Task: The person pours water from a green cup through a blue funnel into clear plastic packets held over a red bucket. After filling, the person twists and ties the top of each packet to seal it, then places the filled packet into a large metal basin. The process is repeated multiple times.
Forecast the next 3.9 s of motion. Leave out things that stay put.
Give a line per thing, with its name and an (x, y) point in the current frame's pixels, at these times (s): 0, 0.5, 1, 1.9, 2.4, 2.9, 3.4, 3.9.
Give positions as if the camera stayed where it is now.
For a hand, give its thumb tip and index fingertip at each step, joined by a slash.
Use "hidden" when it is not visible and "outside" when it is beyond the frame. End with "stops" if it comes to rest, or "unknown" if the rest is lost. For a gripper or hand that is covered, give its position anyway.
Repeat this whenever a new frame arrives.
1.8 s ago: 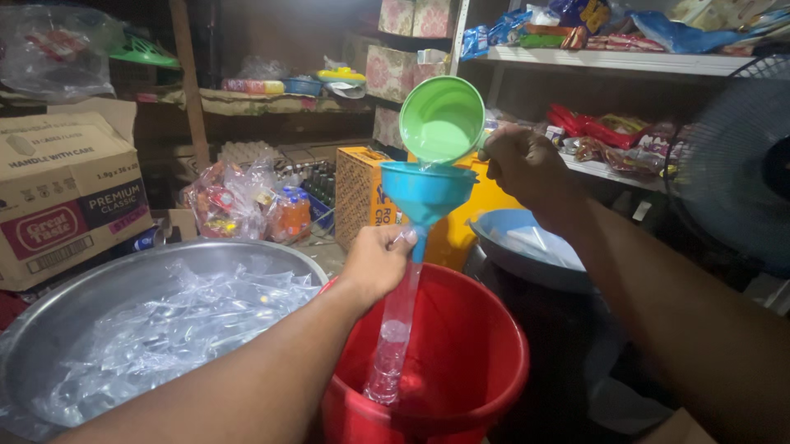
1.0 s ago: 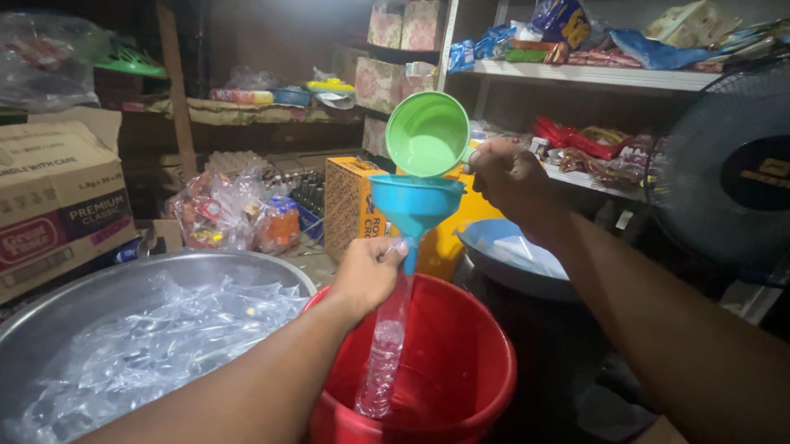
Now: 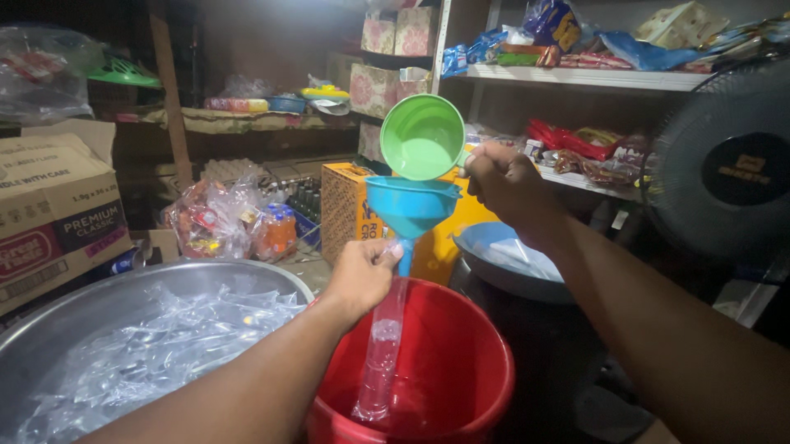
green plastic cup: (422, 137) (424, 137) (425, 139) (425, 140) (423, 149) (426, 147) (426, 135) (509, 240)
right hand: (473, 162)/(467, 178) (474, 162)/(470, 180) (474, 162)/(468, 178) (477, 163)/(471, 178) (474, 168)/(467, 182) (475, 172)/(468, 175) (467, 183)/(470, 172) (527, 248)/(521, 247)

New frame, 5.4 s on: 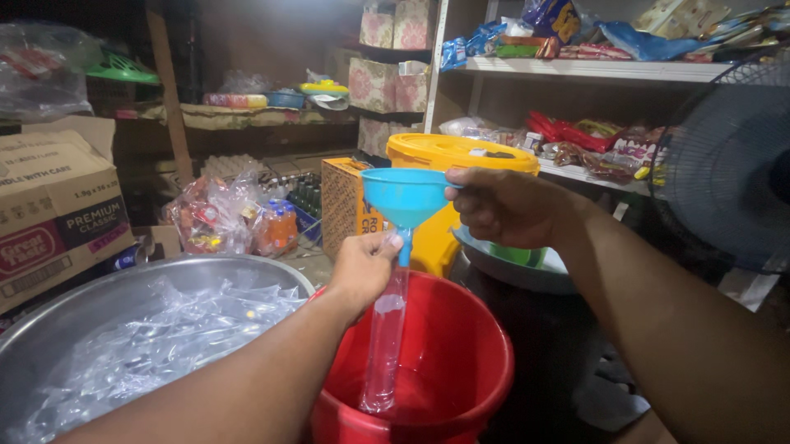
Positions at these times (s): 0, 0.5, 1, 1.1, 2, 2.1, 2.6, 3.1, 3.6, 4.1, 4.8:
blue plastic funnel: (406, 199) (412, 195) (543, 189) (541, 205) (531, 207) stops
long clear plastic packet: (386, 333) (390, 330) (391, 322) (392, 313) (425, 294) (420, 295) (422, 290) (431, 261) (427, 276) (414, 271) (416, 268)
left hand: (399, 237)/(406, 249) (403, 239)/(412, 241) (407, 225)/(414, 224) (407, 217)/(413, 217) (451, 166)/(457, 173) (440, 168)/(449, 182) (424, 142)/(440, 168) (401, 165)/(449, 247) (416, 185)/(423, 245) (390, 191)/(434, 228) (392, 188)/(436, 227)
right hand: (454, 177)/(456, 195) (468, 169)/(468, 184) (545, 183)/(541, 188) (550, 200)/(544, 207) (435, 217)/(408, 219) (432, 219)/(415, 217) (432, 199)/(427, 210) (450, 166)/(444, 169) (447, 161)/(441, 182) (431, 177)/(421, 193) (432, 171)/(422, 189)

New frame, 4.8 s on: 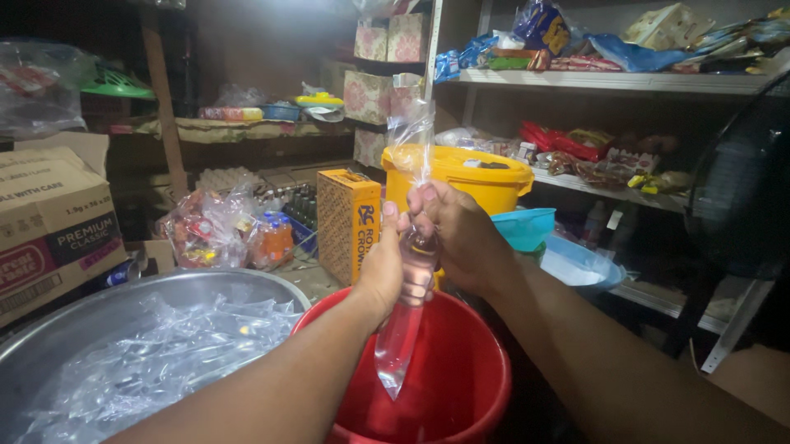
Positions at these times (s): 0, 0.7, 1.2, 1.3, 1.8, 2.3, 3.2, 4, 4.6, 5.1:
long clear plastic packet: (411, 286) (421, 290) (429, 301) (430, 301) (435, 294) (446, 297) (425, 309) (410, 308) (393, 311) (400, 319)
left hand: (386, 205)/(431, 244) (402, 196)/(461, 238) (483, 265)/(467, 276) (476, 271)/(474, 273) (472, 278)/(456, 266) (460, 259)/(475, 275) (466, 244)/(456, 211) (428, 225)/(435, 229) (415, 234)/(417, 240) (406, 238)/(408, 245)
right hand: (427, 188)/(417, 206) (456, 168)/(454, 175) (460, 206)/(453, 185) (464, 208)/(458, 190) (465, 200)/(454, 200) (463, 186)/(461, 197) (457, 187)/(446, 199) (457, 177)/(435, 194) (437, 199)/(420, 200) (428, 194)/(431, 212)

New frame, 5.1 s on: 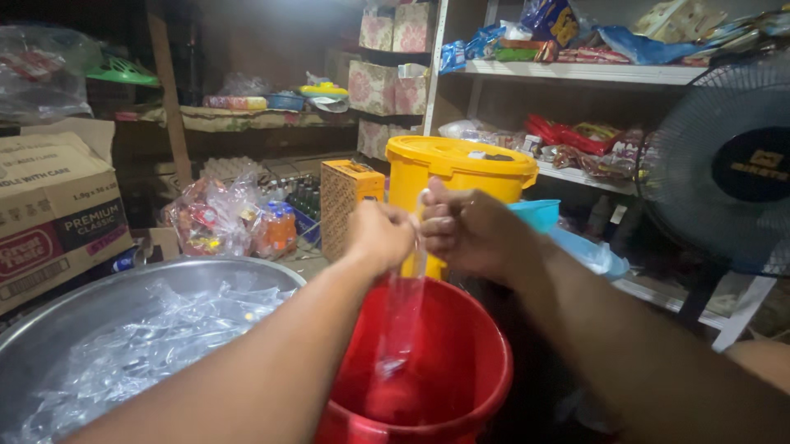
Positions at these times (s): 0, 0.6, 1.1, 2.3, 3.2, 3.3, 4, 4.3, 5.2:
long clear plastic packet: (402, 302) (405, 243) (415, 280) (421, 329) (443, 324) (448, 321) (436, 335) (444, 331) (435, 331)
left hand: (409, 224)/(411, 231) (422, 91)/(447, 89) (431, 169)/(439, 172) (434, 224)/(439, 233) (443, 220)/(452, 220) (441, 217)/(451, 214) (449, 235)/(455, 234) (464, 244)/(462, 233) (448, 228)/(451, 236)
right hand: (432, 180)/(434, 197) (464, 152)/(456, 151) (454, 174)/(455, 166) (441, 229)/(444, 228) (452, 219)/(458, 204) (452, 217)/(456, 208) (462, 228)/(455, 229) (467, 233)/(467, 238) (452, 221)/(467, 216)

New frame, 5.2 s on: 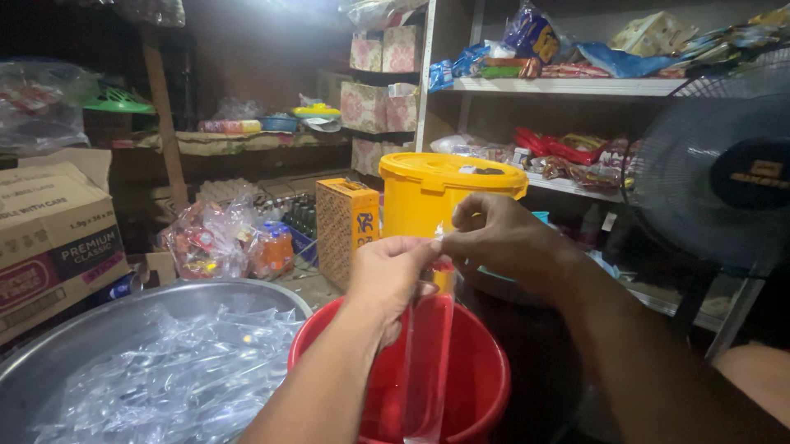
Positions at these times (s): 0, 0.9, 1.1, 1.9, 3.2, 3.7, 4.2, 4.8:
long clear plastic packet: (428, 345) (419, 346) (418, 346) (454, 342) (469, 284) (545, 275) (557, 273) (563, 286)
left hand: (437, 244)/(440, 252) (418, 240)/(423, 245) (416, 246)/(427, 248) (462, 235)/(480, 234) (489, 211)/(500, 223) (563, 181)/(574, 190) (575, 174)/(587, 181) (576, 192)/(586, 200)
right hand: (440, 237)/(455, 232) (437, 250)/(429, 230) (437, 232)/(427, 243) (493, 187)/(476, 184) (514, 181)/(491, 166) (576, 127)/(558, 137) (590, 161)/(567, 166) (593, 182)/(570, 188)

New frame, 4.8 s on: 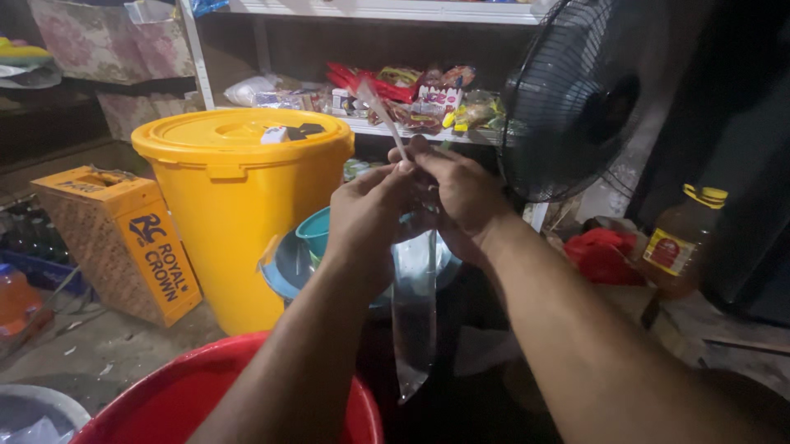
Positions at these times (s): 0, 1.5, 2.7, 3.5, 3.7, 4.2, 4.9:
long clear plastic packet: (415, 294) (410, 225) (391, 274) (399, 279) (399, 282) hidden hidden
left hand: (406, 166)/(420, 170) (368, 133)/(377, 129) (439, 181)/(442, 186) (440, 198)/(442, 203) (432, 196)/(437, 196) (421, 211)/(428, 205) (422, 212)/(427, 217)
right hand: (424, 145)/(397, 156) (400, 233)/(387, 235) (385, 216)/(375, 214) (408, 231)/(393, 228) (405, 229)/(390, 224) (402, 232)/(390, 223) (413, 204)/(406, 219)

